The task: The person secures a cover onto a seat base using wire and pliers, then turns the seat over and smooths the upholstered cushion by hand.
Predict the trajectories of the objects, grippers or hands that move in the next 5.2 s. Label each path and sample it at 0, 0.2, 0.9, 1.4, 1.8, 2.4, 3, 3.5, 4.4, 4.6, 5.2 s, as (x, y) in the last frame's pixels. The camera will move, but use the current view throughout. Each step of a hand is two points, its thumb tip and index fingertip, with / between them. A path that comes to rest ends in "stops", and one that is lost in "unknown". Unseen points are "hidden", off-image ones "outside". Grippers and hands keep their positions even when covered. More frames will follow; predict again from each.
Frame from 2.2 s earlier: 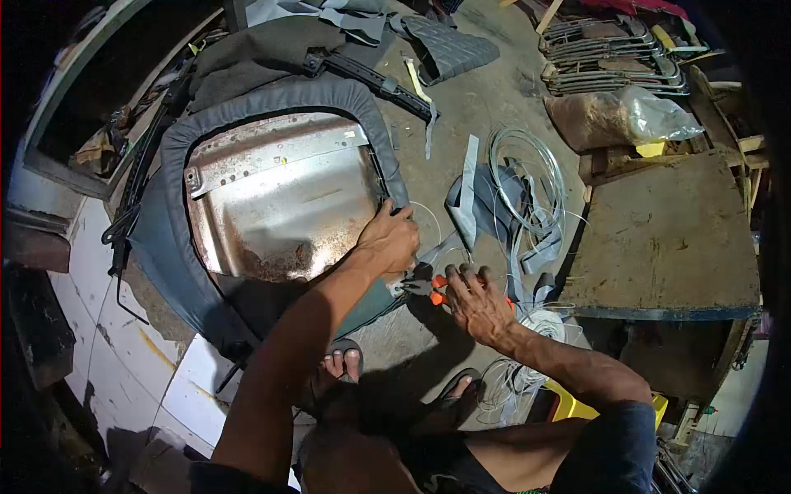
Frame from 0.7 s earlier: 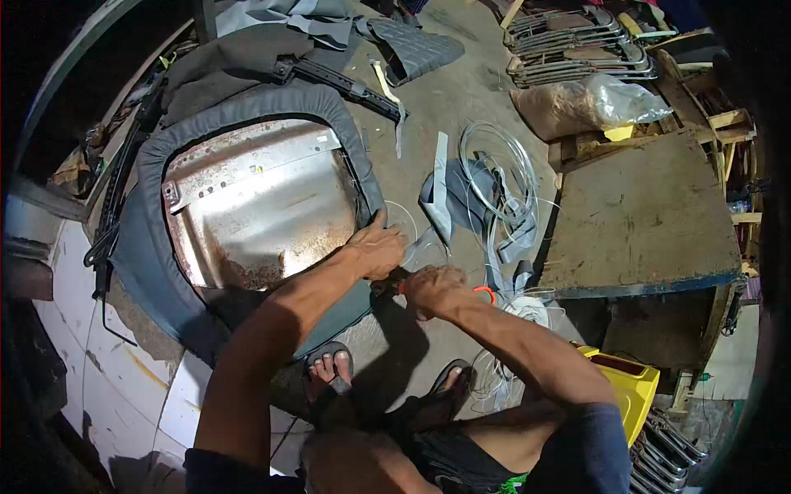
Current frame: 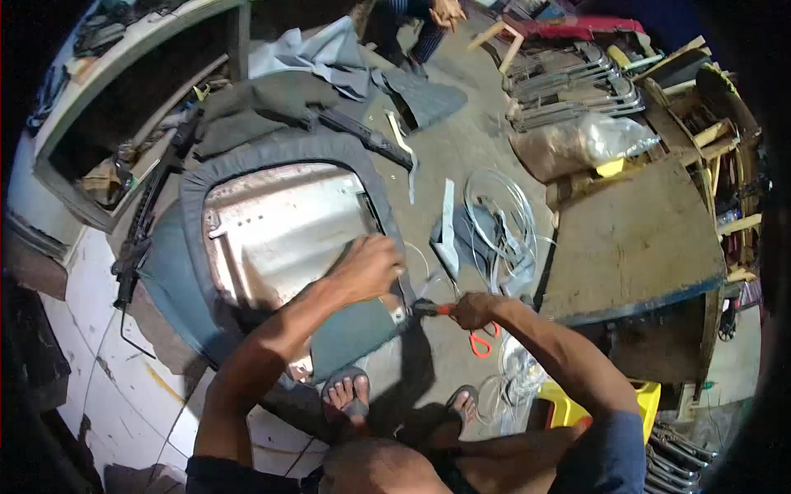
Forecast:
grey quilted seat cushion with metal base: (294, 253) (297, 258) (299, 264) (321, 258) (297, 246) (297, 272) (326, 327) (319, 312) (300, 287) (302, 278) (220, 186)
orange-handled pliers: (439, 309) (477, 323) (477, 335) (478, 343) stops
left hand: (394, 272)/(396, 265) (225, 255)/(219, 242) (186, 252)/(188, 266) (213, 215)/(210, 233) (305, 94)/(302, 134) (316, 203)/(303, 248) (381, 336)/(362, 336) (339, 355)/(311, 367) (267, 282)/(246, 298) (214, 243)/(204, 209) (191, 252)/(166, 113)
right hand: (464, 321)/(462, 319) (485, 338)/(481, 325) (408, 240)/(399, 243) (441, 303)/(449, 262) (373, 384)/(353, 288) (467, 247)/(469, 241) (407, 322)/(383, 304) (400, 262)/(412, 254) (331, 214)/(351, 227) (306, 180)/(337, 189) (279, 153)/(275, 58)

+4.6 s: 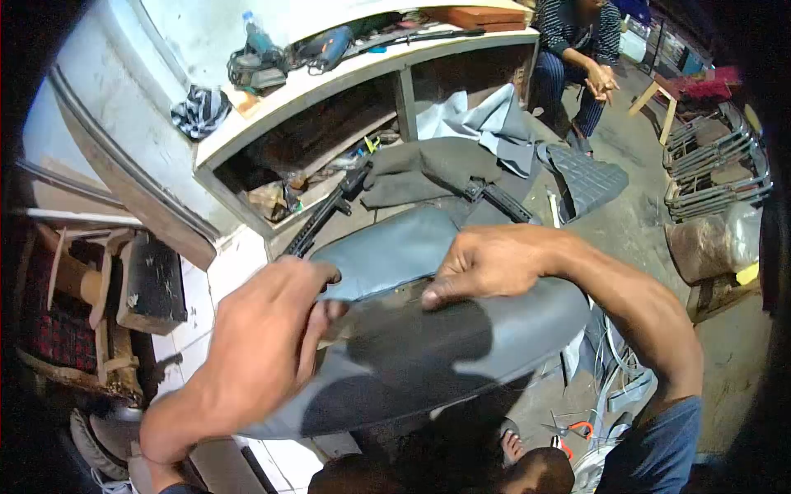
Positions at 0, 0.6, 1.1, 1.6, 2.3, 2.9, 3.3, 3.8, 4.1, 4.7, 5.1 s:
grey quilted seat cushion with metal base: (414, 358) (360, 276) (331, 285) (331, 267) (357, 295) (406, 298) (427, 377) (426, 386) (438, 412) (383, 345) (412, 385)
left hand: (342, 338)/(340, 312) (325, 332)/(316, 235) (315, 336)/(259, 252) (271, 330)/(224, 275) (293, 325)/(239, 264) (381, 371)/(337, 275) (417, 443)/(256, 395) (472, 471)/(280, 376) outside/(257, 292) (95, 356)/(118, 278) (127, 351)/(132, 289)
right hand: (428, 302)/(460, 303) (400, 294)/(404, 207) (405, 314)/(381, 192) (401, 286)/(399, 181) (465, 261)/(492, 192) (558, 231)/(504, 227) (681, 252)/(613, 249) (663, 273)/(605, 260) (644, 275)/(599, 256) (593, 239)/(547, 230) (690, 289)/(622, 241)

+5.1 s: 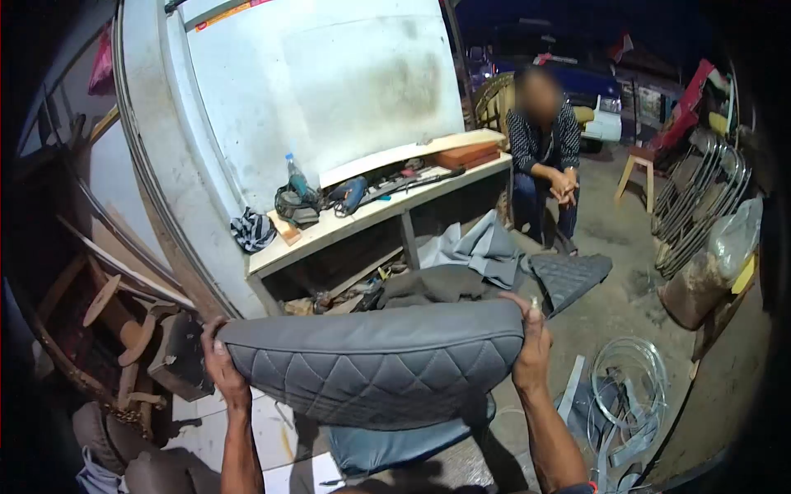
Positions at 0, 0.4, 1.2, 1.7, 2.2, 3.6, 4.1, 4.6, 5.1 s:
grey quilted seat cushion with metal base: (371, 361) (376, 344) (420, 349) (417, 350) (411, 348) (397, 371) (404, 357) (432, 348) (434, 345)
left hand: (224, 344)/(229, 321) (419, 341)/(386, 309) (415, 306)/(380, 304) (411, 308)/(375, 303) (226, 314)/(249, 299) (408, 329)/(381, 349) (416, 361)/(380, 320) (446, 349)/(423, 307) (444, 352)/(421, 306)
right hand: (538, 308)/(502, 301) (425, 312)/(450, 306) (487, 282)/(486, 289) (520, 287)/(470, 293) (548, 307)/(512, 320) (414, 338)/(430, 322) (408, 315)/(424, 324) (446, 306)/(451, 310) (474, 318)/(483, 325)

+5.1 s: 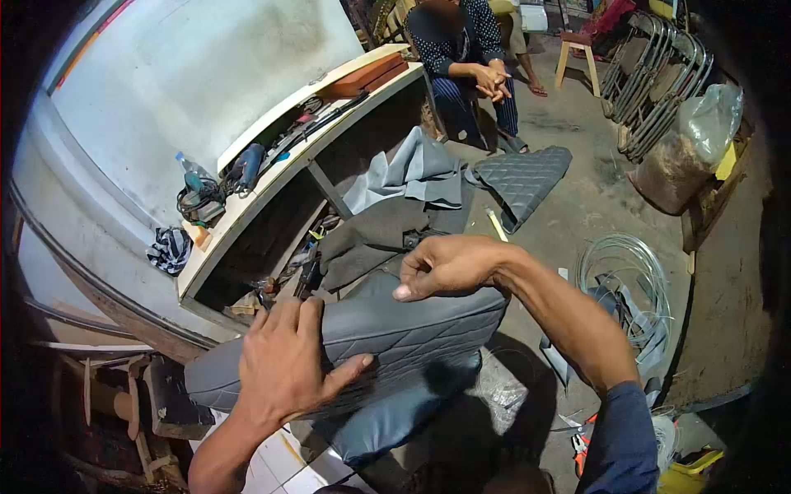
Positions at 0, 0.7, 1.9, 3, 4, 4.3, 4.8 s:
grey quilted seat cushion with metal base: (352, 348) (350, 349) (353, 394) (436, 405) (429, 390) (431, 385) (440, 398)
left hand: (365, 358)/(315, 305) (439, 319)/(400, 288) (245, 370)/(210, 358) (347, 361)/(345, 378) (411, 323)/(401, 315) (409, 313)/(402, 323) (386, 352)/(368, 329)
right hand: (397, 295)/(419, 291) (412, 264)/(417, 254) (502, 358)/(482, 357) (519, 392)/(535, 387) (417, 315)/(420, 303) (412, 300)/(433, 309) (479, 337)/(498, 311)

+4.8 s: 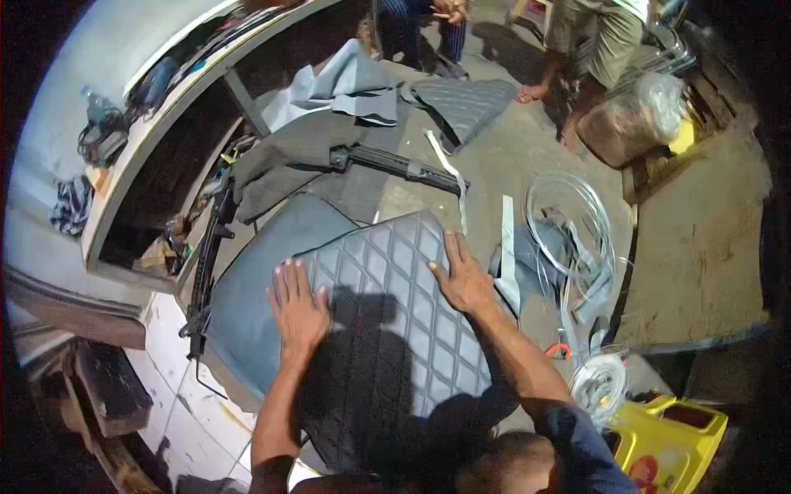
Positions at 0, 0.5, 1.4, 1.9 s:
grey quilted seat cushion with metal base: (393, 340) (396, 343) (384, 353) (391, 350)
left hand: (322, 290)/(298, 264) (279, 361)/(281, 361) (288, 425)/(285, 414) (298, 417)/(297, 410)
right hand: (431, 266)/(449, 236) (499, 327)/(496, 328) (529, 324)/(514, 329) (524, 327)/(508, 337)

